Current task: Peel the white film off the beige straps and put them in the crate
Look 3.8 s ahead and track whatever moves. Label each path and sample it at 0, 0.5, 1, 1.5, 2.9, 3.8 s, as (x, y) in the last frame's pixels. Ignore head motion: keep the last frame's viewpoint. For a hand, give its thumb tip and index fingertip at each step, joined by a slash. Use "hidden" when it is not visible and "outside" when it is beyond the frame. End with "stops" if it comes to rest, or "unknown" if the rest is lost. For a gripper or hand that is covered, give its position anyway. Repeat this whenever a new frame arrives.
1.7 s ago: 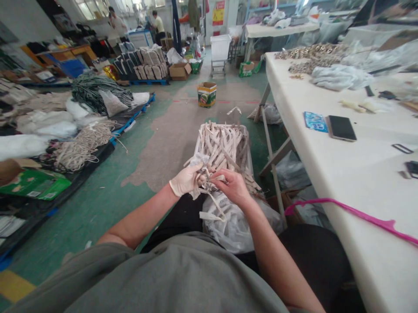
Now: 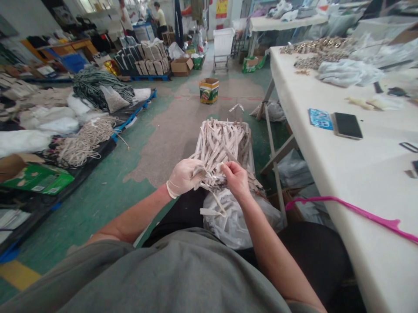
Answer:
white film strip: (210, 174) (213, 173) (212, 172) (212, 176) (216, 164) (219, 160)
left hand: (206, 173)/(207, 171) (203, 165)/(203, 169) (218, 175)/(213, 177) (216, 174)/(212, 173) unknown
right hand: (221, 165)/(221, 170) (225, 163)/(223, 168) (220, 167)/(211, 164) (215, 171)/(214, 174) (212, 165)/(212, 169) (233, 160)/(231, 169)

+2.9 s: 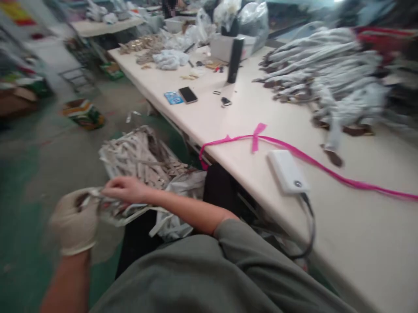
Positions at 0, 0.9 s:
white film strip: (99, 194) (107, 185)
right hand: (91, 199)/(101, 201) (117, 175)/(127, 182)

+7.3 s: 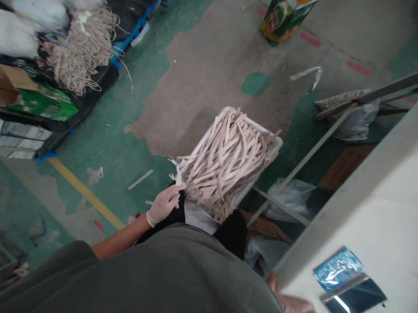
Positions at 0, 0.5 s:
white film strip: (180, 181) (225, 202)
left hand: (177, 196)/(184, 188) (212, 229)/(216, 227)

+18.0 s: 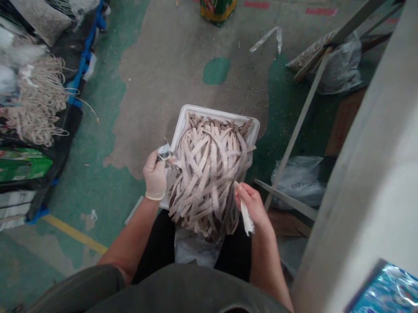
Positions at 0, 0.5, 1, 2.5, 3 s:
white film strip: (244, 213) (205, 194) (197, 179) (204, 186) (202, 183)
left hand: (165, 157)/(166, 152) (207, 167)/(207, 175) (211, 174)/(214, 182) (210, 181)/(215, 182) (193, 178)/(195, 176)
right hand: (237, 186)/(237, 196) (201, 190)/(205, 208) (213, 181)/(205, 181) (216, 171)/(209, 188) (249, 163)/(246, 180)

